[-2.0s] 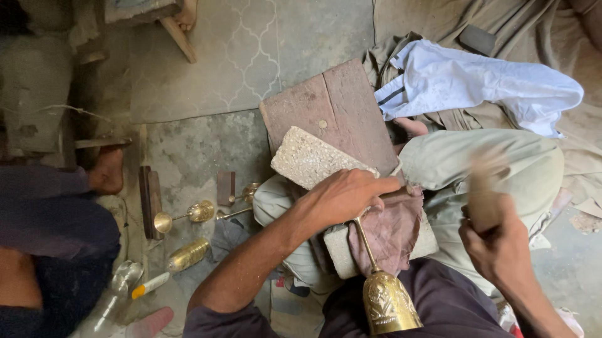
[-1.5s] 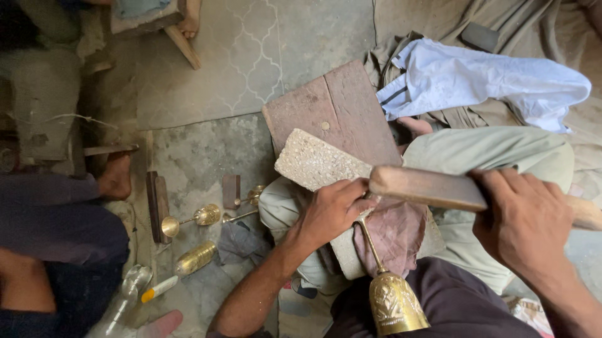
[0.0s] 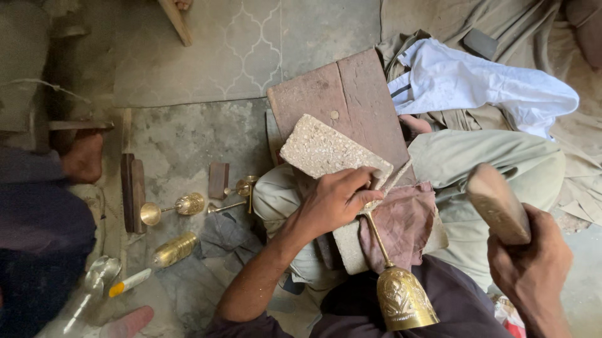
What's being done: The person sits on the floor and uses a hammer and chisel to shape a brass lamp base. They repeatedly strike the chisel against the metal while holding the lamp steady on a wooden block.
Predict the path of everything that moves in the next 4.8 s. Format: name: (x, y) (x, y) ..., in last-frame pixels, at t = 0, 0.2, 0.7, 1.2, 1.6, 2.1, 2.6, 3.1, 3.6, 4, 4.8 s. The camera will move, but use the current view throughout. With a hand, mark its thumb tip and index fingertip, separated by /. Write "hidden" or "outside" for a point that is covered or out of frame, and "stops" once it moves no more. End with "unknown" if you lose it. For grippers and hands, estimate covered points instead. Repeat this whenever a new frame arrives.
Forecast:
wooden mallet bar: (501, 208) (506, 201) (499, 176) (443, 166) (444, 172) (484, 171) (490, 170) (501, 175) (489, 162) (479, 162) (458, 166)
small metal chisel: (373, 181) (388, 183) (392, 186) hidden hidden hidden hidden (363, 181) (364, 177) (380, 187) (369, 192)
engraved brass goblet: (399, 284) (400, 285) (401, 281) (399, 282) (393, 282) (376, 269) (376, 269) (392, 284) (399, 286) stops
left hand: (380, 197)/(376, 177) (385, 200)/(385, 180) (378, 200)/(388, 188) (371, 199)/(361, 190) (370, 200)/(360, 187) (442, 315)/(446, 307) (432, 265)/(436, 251) (373, 196)/(363, 171) (374, 195)/(366, 170) (377, 202)/(382, 178) (376, 206)/(371, 184)
right hand: (492, 230)/(517, 219) (509, 227)/(528, 205) (493, 198)/(497, 169) (477, 175)/(457, 135) (483, 183)/(469, 152) (514, 200)/(509, 170) (494, 207)/(501, 180) (504, 208)/(516, 181) (509, 183)/(514, 154) (501, 176)/(506, 150) (479, 181)/(473, 144)

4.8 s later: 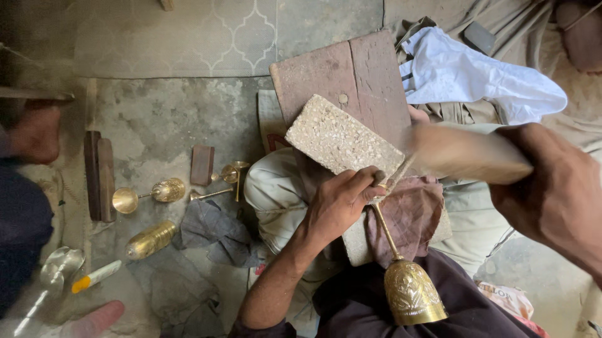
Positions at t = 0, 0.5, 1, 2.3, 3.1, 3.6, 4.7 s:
wooden mallet bar: (478, 156) (515, 182) (485, 195) (432, 170) (415, 254) (438, 216) (476, 197)
small metal chisel: (376, 179) (401, 184) (394, 187) hidden (370, 269) (347, 215) (413, 167)
engraved brass goblet: (406, 277) (405, 277) (403, 280) (410, 276) (403, 277) (394, 269) (382, 269)
left hand: (382, 194)/(380, 172) (388, 196)/(400, 178) (380, 193)/(401, 183) (358, 199)/(354, 194) (382, 283)/(377, 267) (367, 226)/(355, 219) (405, 185)/(406, 164)
right hand: (498, 171)/(496, 134) (504, 201)/(508, 179) (499, 203)/(508, 185) (441, 161)/(433, 139) (432, 296)/(422, 266) (439, 255)/(431, 236) (482, 213)/(492, 177)

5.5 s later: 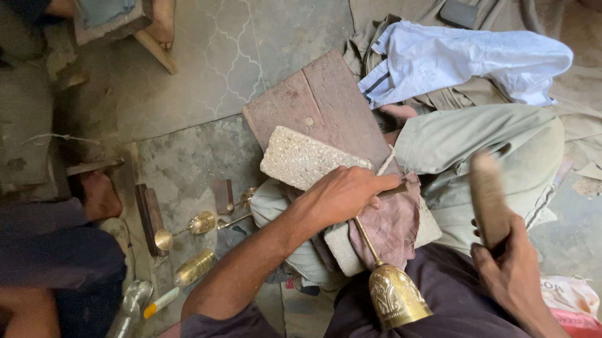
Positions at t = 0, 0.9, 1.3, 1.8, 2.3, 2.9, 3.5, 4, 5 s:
wooden mallet bar: (490, 205) (464, 227) (492, 198) (514, 176) (454, 177) (444, 163) (452, 153) (450, 163) (501, 194)
small metal chisel: (395, 185) (394, 201) (375, 179) (393, 182) hidden hidden (366, 187) (369, 193) (343, 187)
engraved brass goblet: (390, 281) (394, 281) (394, 280) (396, 282) (400, 282) (404, 283) (406, 282) (408, 283) (413, 281)
left hand: (379, 200)/(387, 184) (372, 200)/(402, 189) (377, 196)/(374, 173) (376, 201)/(384, 183) (363, 199)/(358, 180) (362, 195)/(351, 182) (362, 197)/(362, 183) (368, 201)/(367, 182) (357, 200)/(350, 183)
right hand: (477, 246)/(495, 209) (478, 242)/(493, 213) (481, 234)/(501, 199) (483, 219)/(502, 184) (465, 193)/(450, 151) (496, 173)/(459, 138) (477, 168)/(463, 131) (476, 169)/(465, 139) (482, 204)/(509, 180)

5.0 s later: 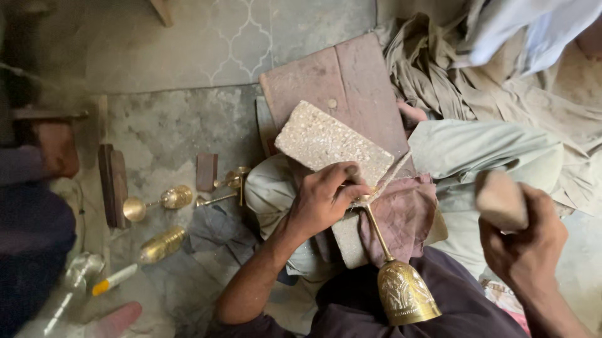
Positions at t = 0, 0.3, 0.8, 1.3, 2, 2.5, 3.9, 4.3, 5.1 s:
wooden mallet bar: (502, 201) (489, 181) (460, 173) (419, 172) (449, 172) (420, 178) hidden hidden hidden
small metal chisel: (353, 177) (378, 182) hidden hidden (369, 192) (356, 195) (316, 229) (323, 222) (324, 206)
left hand: (365, 192)/(362, 173) (376, 198)/(379, 172) (364, 196)/(374, 184) (355, 201)/(347, 187) (365, 199)/(370, 187) (366, 206)/(358, 196) (332, 227)/(321, 221) (342, 224)/(332, 214) (344, 207)/(333, 195)
right hand: (483, 209)/(513, 188) (495, 197)/(515, 182) (480, 183)/(469, 151) (445, 180)/(419, 142) (490, 175)/(480, 142) (457, 187)/(436, 148) (418, 290)/(432, 228) (407, 293)/(391, 251) (425, 277)/(410, 255)

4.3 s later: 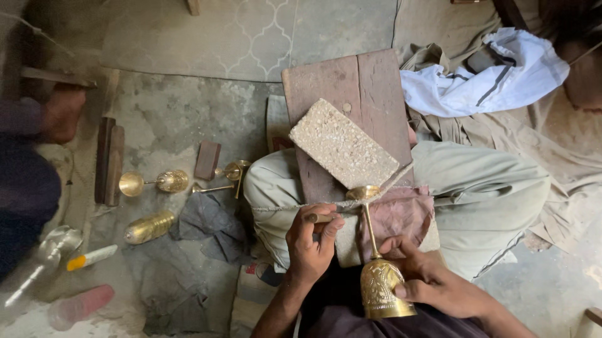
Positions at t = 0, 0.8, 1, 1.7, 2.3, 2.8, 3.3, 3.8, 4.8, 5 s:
wooden mallet bar: hidden hidden (455, 274) (431, 264) (514, 201) (501, 180) (452, 178) (451, 252) stops
small metal chisel: (321, 218) (324, 202) (328, 201) (385, 170) (410, 185) (391, 176) (369, 171) (336, 172) (327, 184) (325, 183)
left hand: (339, 222)/(330, 211) (343, 204)/(334, 192) (344, 203)/(336, 190) (387, 187)/(385, 161) (394, 193)/(412, 177) (378, 190)/(392, 171) (380, 186)/(375, 167) (353, 183)/(342, 169) (344, 191)/(334, 179) (342, 189)/(333, 179)
right hand: (395, 293)/(381, 254) (416, 275)/(401, 256) (426, 241)/(425, 228) (423, 257)/(437, 222) (476, 232)/(497, 214) (475, 206)/(495, 180) (488, 192)/(479, 156) (439, 196)/(447, 182) (431, 202)/(424, 185) (435, 240)/(435, 221)

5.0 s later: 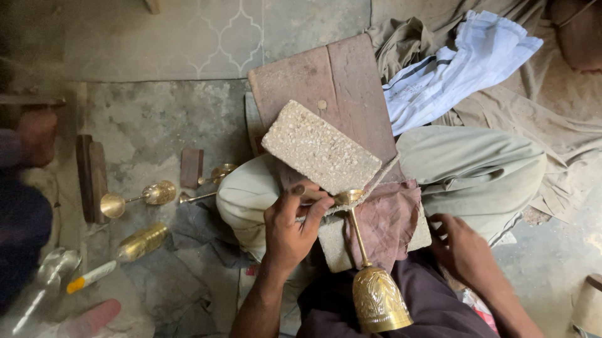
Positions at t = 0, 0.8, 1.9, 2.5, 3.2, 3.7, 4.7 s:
wooden mallet bar: (444, 258) (430, 237) (455, 170) (477, 213) (460, 195) (430, 190) (376, 291)
small metal chisel: (309, 193) (354, 180) (363, 180) (382, 193) (358, 190) (351, 214) (339, 257)
engraved brass goblet: (375, 284) (375, 288) (379, 287) (382, 286) (373, 290) (376, 290) (363, 277)
left hand: (328, 199)/(318, 188) (362, 194)/(355, 170) (363, 196)/(361, 179) (368, 205)/(387, 191) (358, 203)/(360, 182) (352, 203)/(351, 188) (341, 279)/(339, 266)
right hand: (433, 234)/(433, 214) (424, 242)/(436, 211) (468, 209)/(468, 171) (459, 234)/(475, 209) (479, 224)/(491, 190) (468, 195)/(456, 156) (393, 321)/(391, 274)

